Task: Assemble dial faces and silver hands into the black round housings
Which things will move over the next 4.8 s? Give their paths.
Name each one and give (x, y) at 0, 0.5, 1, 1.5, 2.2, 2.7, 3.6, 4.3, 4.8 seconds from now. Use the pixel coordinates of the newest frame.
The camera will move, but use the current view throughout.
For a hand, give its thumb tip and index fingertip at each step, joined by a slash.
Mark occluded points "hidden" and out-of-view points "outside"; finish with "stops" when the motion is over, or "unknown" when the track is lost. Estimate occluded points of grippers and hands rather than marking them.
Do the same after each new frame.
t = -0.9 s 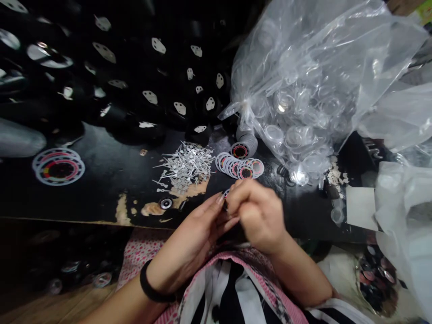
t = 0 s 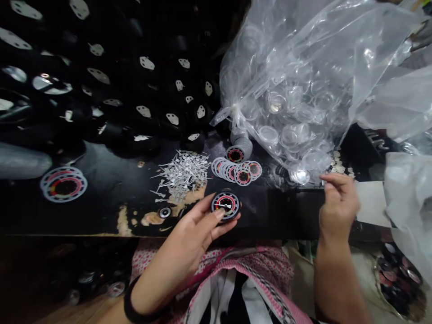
black round housing with dial: (225, 206) (224, 211) (224, 215) (225, 213) (222, 204) (217, 206) (211, 192) (217, 207) (214, 216)
clear plastic cover: hidden hidden hidden hidden hidden (277, 134) (218, 167) (217, 209) (214, 218)
left hand: (227, 205)/(226, 199) (219, 208)/(223, 194) (218, 213)/(224, 198) (222, 215)/(227, 196) (216, 205)/(220, 194) (207, 200)/(213, 187) (199, 185)/(210, 184) (223, 207)/(225, 181) (223, 216)/(227, 192)
right hand: (329, 184)/(323, 180) (227, 212)/(224, 193) (227, 218)/(225, 197) (233, 213)/(231, 197) (228, 202)/(228, 209) (271, 132)/(267, 126) (234, 171)/(227, 159) (219, 175)/(220, 195) (214, 183)/(225, 206)

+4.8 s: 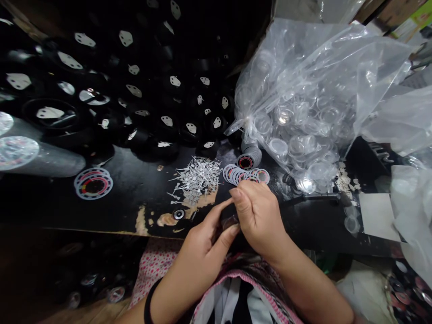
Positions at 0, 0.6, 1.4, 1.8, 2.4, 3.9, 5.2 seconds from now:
black round housing: hidden hidden (201, 196) (213, 209) (199, 206) (191, 219) (202, 200)
red and black dial face: hidden hidden (253, 182) (256, 182) (228, 197) (190, 222) (198, 201)
left hand: (237, 219)/(239, 197) (111, 276)/(108, 247) (177, 200)/(195, 189) (206, 208)/(212, 194) (181, 199)/(198, 190) (195, 224)/(197, 206) (201, 200)/(200, 187)
right hand: (233, 187)/(239, 209) (212, 194)/(209, 205) (208, 209)/(198, 196) (252, 187)/(256, 172) (227, 205)/(234, 199) (218, 207)/(214, 209) (214, 207)/(214, 211)

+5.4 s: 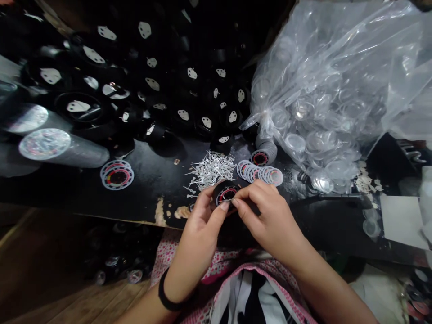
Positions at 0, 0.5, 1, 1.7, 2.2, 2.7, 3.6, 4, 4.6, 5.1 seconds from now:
slim metal punch tool: (339, 196) (339, 196) (339, 196) hidden hidden (270, 212) (339, 206) stops
black round housing: (226, 196) (225, 201) (216, 198) (259, 210) (258, 209) (260, 208) (255, 205) (247, 202) (243, 210) (241, 207)
red and black dial face: (227, 197) (228, 204) (226, 199) (263, 210) (260, 208) (263, 208) (265, 206) (254, 207) (251, 210) (248, 206)
silver pointer needle: (228, 201) (228, 208) (218, 199) (259, 209) (258, 209) (260, 208) (255, 207) (247, 205) (243, 210) (241, 206)
left hand: (229, 199)/(226, 188) (230, 204)/(227, 196) (218, 196)/(219, 189) (259, 206)/(265, 206) (254, 205)/(258, 204) (260, 206)/(261, 202) (246, 205)/(247, 191) (247, 203)/(246, 192) (248, 203)/(243, 194) (244, 199)/(238, 191)
right hand: (235, 200)/(236, 206) (235, 206)/(240, 218) (291, 201)/(292, 211) (285, 213)/(277, 229) unknown

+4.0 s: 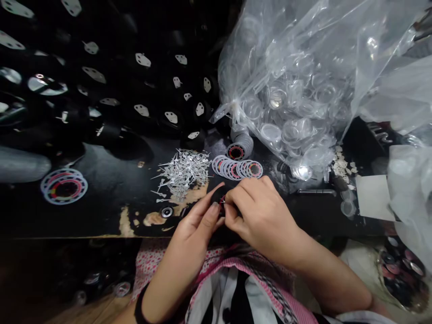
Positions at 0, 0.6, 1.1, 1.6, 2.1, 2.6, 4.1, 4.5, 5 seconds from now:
black round housing: (221, 200) (218, 208) (216, 205) (210, 190) (217, 212) hidden hidden hidden hidden
red and black dial face: (222, 205) (218, 209) (216, 205) (210, 190) hidden hidden hidden hidden hidden
clear plastic cover: hidden hidden (269, 124) (210, 188) (217, 214) hidden hidden hidden hidden
black round housing: hidden hidden hidden hidden hidden hidden (197, 203) (191, 192) (214, 202)
red and black dial face: hidden hidden hidden hidden hidden (250, 170) (255, 175) (223, 194) (213, 206)
left hand: (220, 201)/(223, 188) (222, 201)/(219, 192) (217, 198)/(214, 189) (199, 185)/(209, 183) (232, 207)/(230, 189) unknown
right hand: (230, 199)/(232, 205) (270, 137)/(269, 130) (264, 116)/(269, 117) (219, 204)/(210, 192) (217, 176)/(225, 199) (206, 192)/(209, 205) (250, 175)/(248, 168) (230, 186)/(225, 183) (217, 194)/(221, 190)

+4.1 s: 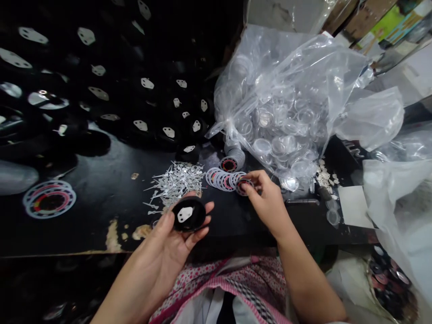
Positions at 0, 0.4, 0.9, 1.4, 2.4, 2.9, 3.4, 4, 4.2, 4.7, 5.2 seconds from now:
black round housing: (188, 215) (184, 204) (205, 213) (171, 237) (153, 214) (194, 207) (195, 211) (186, 213) (224, 217) stops
red and black dial face: (245, 186) (215, 205) (205, 215) (166, 242) (141, 217) (190, 208) (193, 216) (190, 213) (225, 217) stops
silver pointer needle: hidden hidden hidden hidden (187, 210) (195, 211) (198, 219) (189, 215) (224, 217) stops
left hand: (178, 204)/(196, 195) (171, 198)/(189, 190) (200, 217)/(205, 198) (175, 237)/(176, 222) (153, 212)/(166, 204) (196, 208)/(195, 195) (200, 216)/(197, 202) (195, 212)/(192, 201) (214, 212)/(225, 213) (222, 211)/(231, 211) (224, 212)/(228, 210)
right hand: (240, 186)/(239, 180) (221, 197)/(217, 194) (209, 205)/(213, 202) (193, 218)/(189, 218) (188, 211)/(189, 213) (203, 210)/(203, 218) (205, 215)/(211, 226) (242, 212)/(251, 230) (314, 193)/(309, 188) (238, 211)/(230, 229) (233, 215)/(234, 238)

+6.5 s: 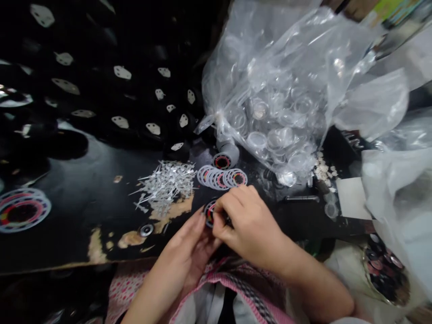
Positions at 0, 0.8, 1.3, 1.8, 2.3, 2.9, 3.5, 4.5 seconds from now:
black round housing: (213, 214) (203, 216) (189, 201) (202, 218) hidden hidden hidden hidden
red and black dial face: (213, 214) (203, 216) (189, 202) hidden hidden hidden hidden hidden
silver pointer needle: (216, 216) (204, 217) hidden hidden hidden hidden hidden hidden
clear plastic cover: hidden (292, 137) (189, 199) (202, 221) hidden hidden hidden hidden
black round housing: hidden hidden hidden hidden outside (22, 136) (182, 207) (187, 220)
left hand: (207, 211)/(212, 205) (208, 211)/(204, 202) (190, 197)/(196, 193) (217, 222)/(218, 193) (47, 309)/(36, 274) (73, 148)/(42, 100) (183, 235)/(164, 212) (175, 208)/(192, 199)
right hand: (217, 210)/(217, 216) (287, 135)/(286, 133) (201, 220)/(193, 211) (210, 184)/(211, 208) (169, 210)/(178, 225) (171, 220)/(179, 233) (175, 223)/(192, 204) (240, 182)/(243, 169)

